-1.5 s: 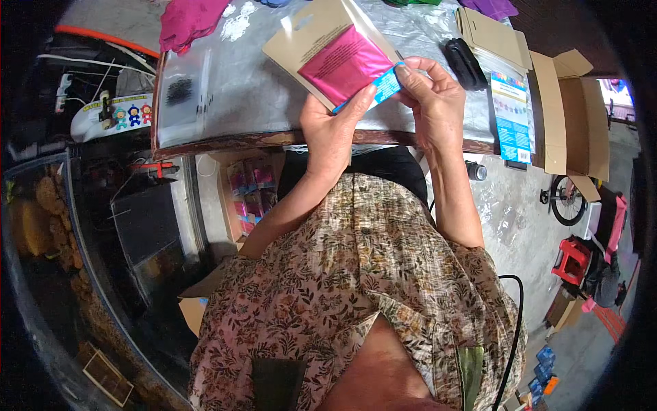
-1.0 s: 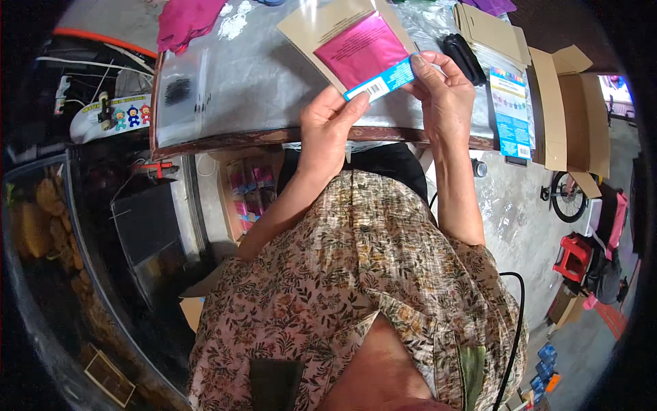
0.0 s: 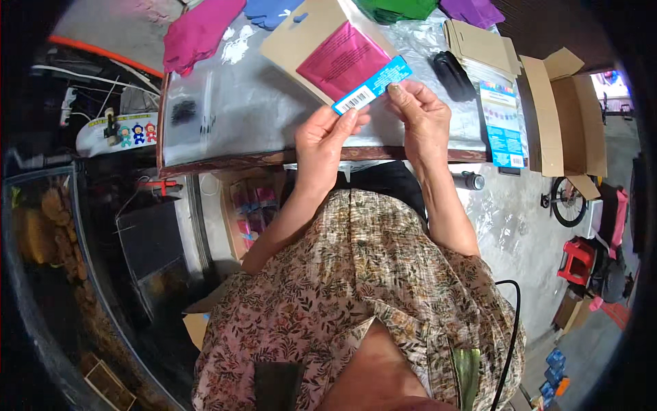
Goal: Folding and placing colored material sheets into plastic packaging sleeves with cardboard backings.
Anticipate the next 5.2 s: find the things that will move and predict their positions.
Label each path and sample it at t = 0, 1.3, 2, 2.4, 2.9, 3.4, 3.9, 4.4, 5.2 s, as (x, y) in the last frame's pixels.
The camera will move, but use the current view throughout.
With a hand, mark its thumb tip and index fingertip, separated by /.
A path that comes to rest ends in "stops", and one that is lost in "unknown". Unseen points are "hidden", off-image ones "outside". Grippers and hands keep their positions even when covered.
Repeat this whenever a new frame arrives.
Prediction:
clear sleeve package with pink sheets and cardboard backing: (335, 55) (373, 73) (375, 79) (365, 85) (355, 86) (362, 96) (366, 97) (364, 75) (340, 91)
left hand: (355, 113)/(358, 103) (312, 67)/(312, 52) (331, 93)/(324, 39) (310, 82)/(289, 38) (340, 51)/(348, 53) (338, 55)/(353, 57) (325, 55)/(342, 59) (326, 52)/(337, 58) (321, 45)/(333, 49)
right hand: (390, 91)/(389, 88) (418, 107)/(415, 106) (427, 107)/(425, 104) (420, 102)/(418, 100) (407, 99)/(397, 99) (400, 111)/(399, 108) (400, 92)/(399, 97) (393, 60)/(383, 68) (382, 88)/(375, 93)

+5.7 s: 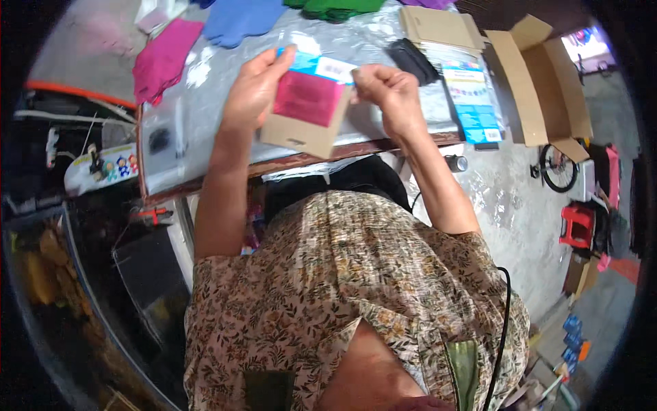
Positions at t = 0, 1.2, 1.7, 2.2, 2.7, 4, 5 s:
clear sleeve package with pink sheets and cardboard backing: (307, 102) (279, 105) (281, 104) (282, 104) (291, 107) hidden (288, 112)
left hand: (289, 49)/(302, 53) (321, 99)/(301, 92) (318, 95)/(311, 97) (326, 100)/(316, 96) (323, 115)/(308, 84) unknown
right hand: (368, 69)/(361, 71) (459, 35)/(459, 30) (374, 100)/(375, 98) (344, 80)/(348, 75) (343, 74)/(348, 73) (385, 77)/(382, 72) (357, 78)/(356, 74)

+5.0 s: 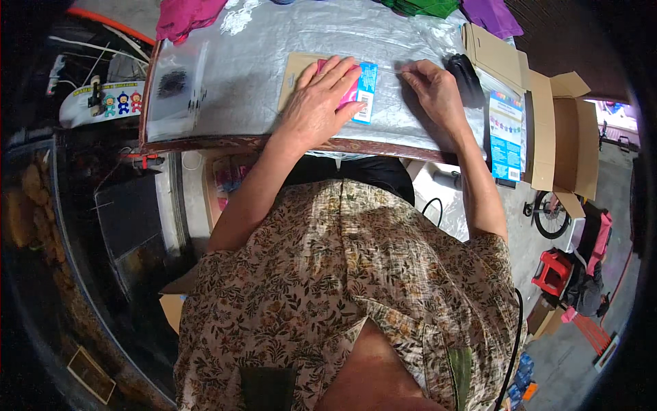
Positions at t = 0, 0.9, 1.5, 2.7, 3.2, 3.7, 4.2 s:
clear sleeve package with pink sheets and cardboard backing: (327, 87) (335, 93) (357, 48) (364, 59) (367, 105) (371, 128) (366, 143)
left hand: (361, 105)/(357, 69) (360, 70)/(358, 39) (343, 17)/(347, 27) (333, 13)/(349, 18) (356, 55)/(365, 55) (371, 79)/(378, 80) (383, 101)/(388, 102)
right hand: (406, 75)/(406, 72) (506, 65)/(507, 61) (397, 39)/(390, 53) (394, 55)/(388, 62) (415, 66)/(409, 69) (402, 83)/(402, 64) (402, 97)/(400, 85)

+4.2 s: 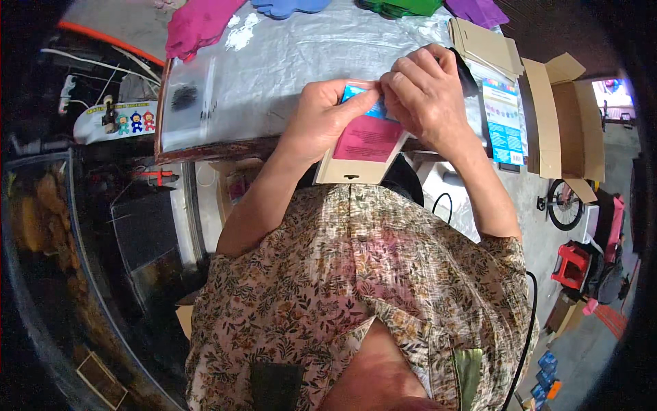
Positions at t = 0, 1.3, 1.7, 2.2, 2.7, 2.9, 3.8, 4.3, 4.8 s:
clear sleeve package with pink sheets and cardboard backing: (364, 137) (352, 85) (352, 94) (355, 96) (352, 94) (353, 95) (283, 121) (246, 230) hidden
left hand: (375, 96)/(382, 97) (336, 44)/(340, 42) (341, 63)/(343, 59) (309, 81)/(331, 68) (301, 89)/(330, 71) (301, 84)/(324, 69) (225, 105)/(227, 108) (246, 234)/(240, 229) (259, 216)/(251, 208)
right hand: (393, 90)/(389, 79) (459, 64)/(466, 37) (372, 66)/(372, 60) (381, 75)/(370, 62) (358, 96)/(357, 61) (355, 105)/(360, 69) (315, 69)/(324, 62) (370, 91)/(366, 89) (390, 107)/(384, 110)

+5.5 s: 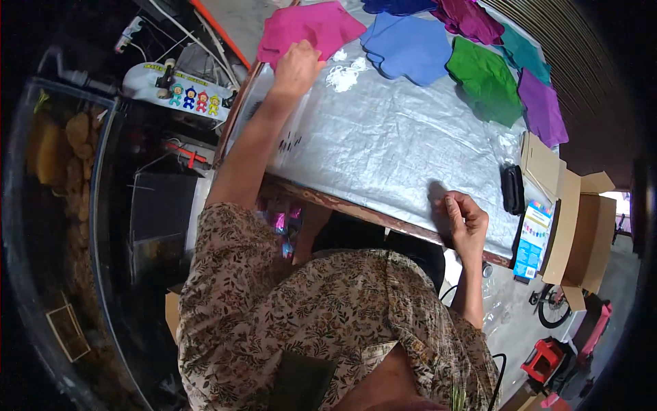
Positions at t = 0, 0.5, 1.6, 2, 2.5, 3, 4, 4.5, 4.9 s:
pink foil sheet: (310, 31) (310, 31) (316, 17) outside (445, 102) (429, 148) (425, 164) (421, 181) (421, 181)
left hand: (322, 59)/(318, 51) (312, 46)/(313, 46) (299, 8)/(298, 3) outside (424, 151)/(433, 147) (401, 126)/(404, 112) (409, 83)/(417, 74) (416, 66)/(409, 65) (415, 65)/(410, 59)
right hand: (448, 198)/(443, 197) (386, 92)/(376, 75) (313, 50)/(323, 31) (315, 51)/(323, 32) (534, 139)/(533, 118) (435, 189)/(442, 156) (434, 204)/(443, 172) (437, 100)/(435, 73) (431, 87)/(432, 63)

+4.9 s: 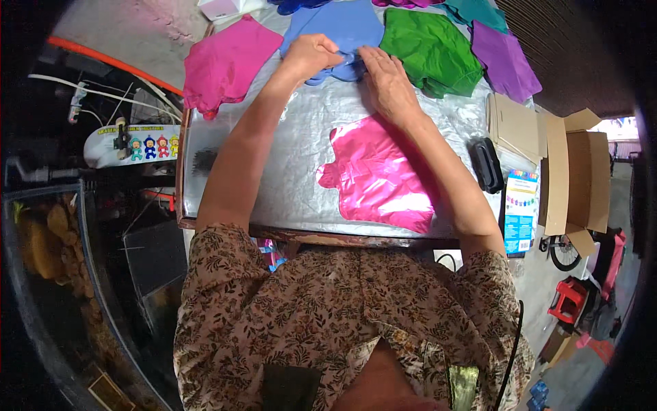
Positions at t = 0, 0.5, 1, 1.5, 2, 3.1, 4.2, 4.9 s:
light blue foil sheet: (334, 33) (341, 28) (343, 22) (237, 10) (395, 107) (392, 150) (378, 148) (388, 153)
green foil sheet: (431, 52) (431, 52) (431, 52) (431, 52) (431, 52) (431, 52) (431, 52) (447, 54)
left hand: (346, 58)/(340, 52) (342, 38)/(336, 43) (343, 39)/(341, 30) outside (360, 164)/(373, 159) (353, 190)/(331, 136) (379, 196)/(380, 175) (438, 77)/(437, 70)
right hand: (369, 76)/(363, 51) (370, 82)/(366, 65) (328, 62)/(343, 51) (320, 65)/(333, 36) (493, 87)/(444, 96) (419, 171)/(424, 177) (410, 166)/(436, 129) (495, 146)/(498, 121)

